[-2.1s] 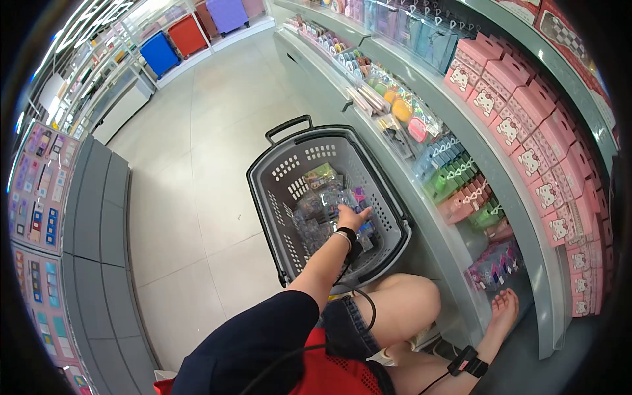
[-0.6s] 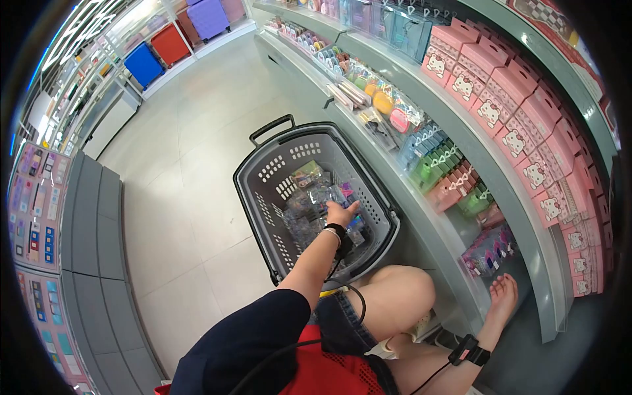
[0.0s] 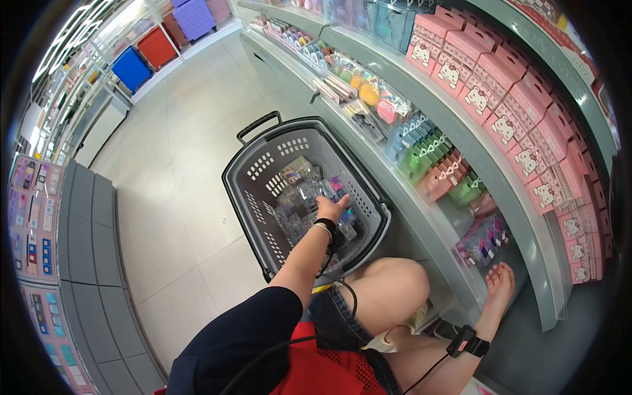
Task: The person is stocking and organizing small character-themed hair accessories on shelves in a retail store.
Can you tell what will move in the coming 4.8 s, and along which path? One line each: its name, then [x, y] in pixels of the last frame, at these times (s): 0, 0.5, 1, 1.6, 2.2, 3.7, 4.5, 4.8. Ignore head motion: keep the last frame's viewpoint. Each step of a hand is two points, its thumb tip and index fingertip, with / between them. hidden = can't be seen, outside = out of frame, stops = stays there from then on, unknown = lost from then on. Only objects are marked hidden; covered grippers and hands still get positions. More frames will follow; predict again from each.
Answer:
purple cartoon character accessory package: hidden hidden hidden hidden hidden [321, 187] [482, 226] [484, 253]
purple cartoon character accessory package: [335, 187] [335, 187] [335, 187] [335, 187] [335, 187] [327, 187] [497, 284] [502, 299]
left hand: [348, 194]/[314, 194] [349, 191]/[315, 179] [353, 203]/[333, 176] [348, 199]/[336, 176] [352, 198]/[336, 181] [337, 191]/[310, 180] [469, 241]/[473, 210] [472, 262]/[481, 239]
right hand: [503, 263]/[502, 259] [503, 263]/[502, 259] [503, 263]/[502, 258] [503, 262]/[501, 258] [503, 262]/[501, 258] [504, 264]/[503, 260] [502, 274]/[505, 271] [494, 275]/[498, 266]

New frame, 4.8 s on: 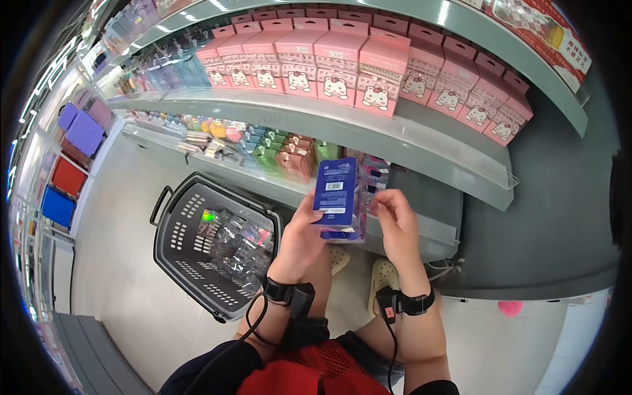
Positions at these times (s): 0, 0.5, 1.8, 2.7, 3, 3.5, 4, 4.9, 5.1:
purple cartoon character accessory package: [336, 194] [329, 205] [334, 212] [322, 195] [326, 199] [321, 192] [329, 198] stops
purple cartoon character accessory package: [346, 225] [352, 203] [379, 205] [375, 193] [377, 196] [340, 195] [394, 206] [389, 210] [385, 209]
left hand: [319, 210]/[331, 184] [328, 212]/[326, 185] [329, 248]/[306, 176] [310, 211]/[305, 170] [317, 212]/[315, 173] [306, 207]/[315, 173] [312, 203]/[316, 175] [314, 206]/[319, 176] [317, 208]/[318, 176]
right hand: [374, 203]/[373, 193] [357, 211]/[364, 191] [388, 195]/[373, 193] [382, 211]/[381, 181] [372, 218]/[380, 196] [356, 228]/[341, 205] [432, 190]/[396, 170] [437, 189]/[389, 182] [429, 189]/[389, 182]

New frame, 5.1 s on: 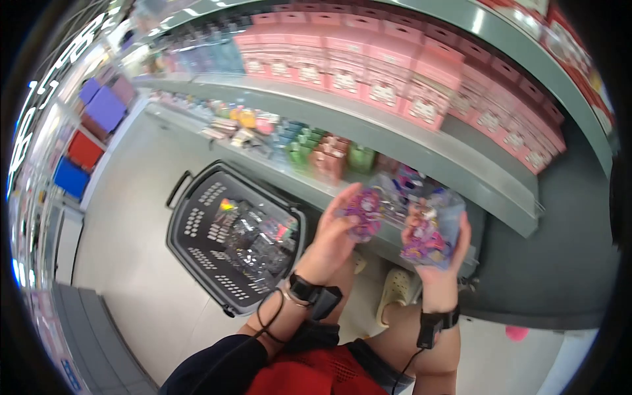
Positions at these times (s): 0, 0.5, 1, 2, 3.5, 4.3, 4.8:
purple cartoon character accessory package: [369, 209] [366, 211] [366, 211] [423, 231] [442, 187] [435, 181] [434, 180]
purple cartoon character accessory package: [433, 230] [422, 228] [421, 226] [448, 236] [438, 198] [431, 191] [430, 190]
left hand: [356, 216]/[359, 183] [365, 222]/[362, 186] [367, 225]/[363, 186] [420, 245]/[420, 219] [415, 257]/[427, 246] [417, 255]/[428, 249] [392, 173]/[390, 166]
right hand: [467, 211]/[429, 198] [449, 208]/[413, 196] [446, 214]/[421, 197] [460, 219]/[450, 220] [436, 206]/[450, 192] [432, 192]/[445, 184] [430, 194]/[443, 184]

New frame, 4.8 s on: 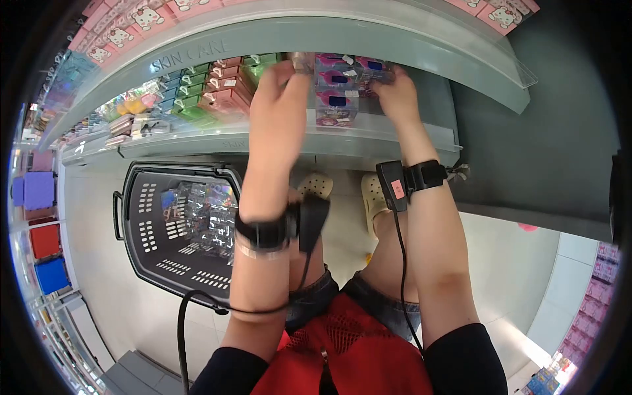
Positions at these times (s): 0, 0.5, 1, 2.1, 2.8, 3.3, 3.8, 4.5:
holographic pack with rose-gold eyelash curler: hidden hidden hidden hidden [235, 230] [234, 248] [211, 248] [298, 164]
left hand: [300, 73]/[297, 65] [318, 60]/[318, 60] [317, 63]/[310, 60] [227, 120]/[231, 105] [232, 234]/[225, 227] [228, 246]/[223, 249] [194, 242]/[207, 225] [219, 200]/[218, 183]
right hand: [373, 82]/[386, 65] [354, 84]/[360, 76] [346, 89]/[359, 76] [410, 106]/[401, 97] [273, 188]/[268, 182] [269, 194]/[260, 182] [251, 244]/[212, 219] [288, 167]/[292, 137]

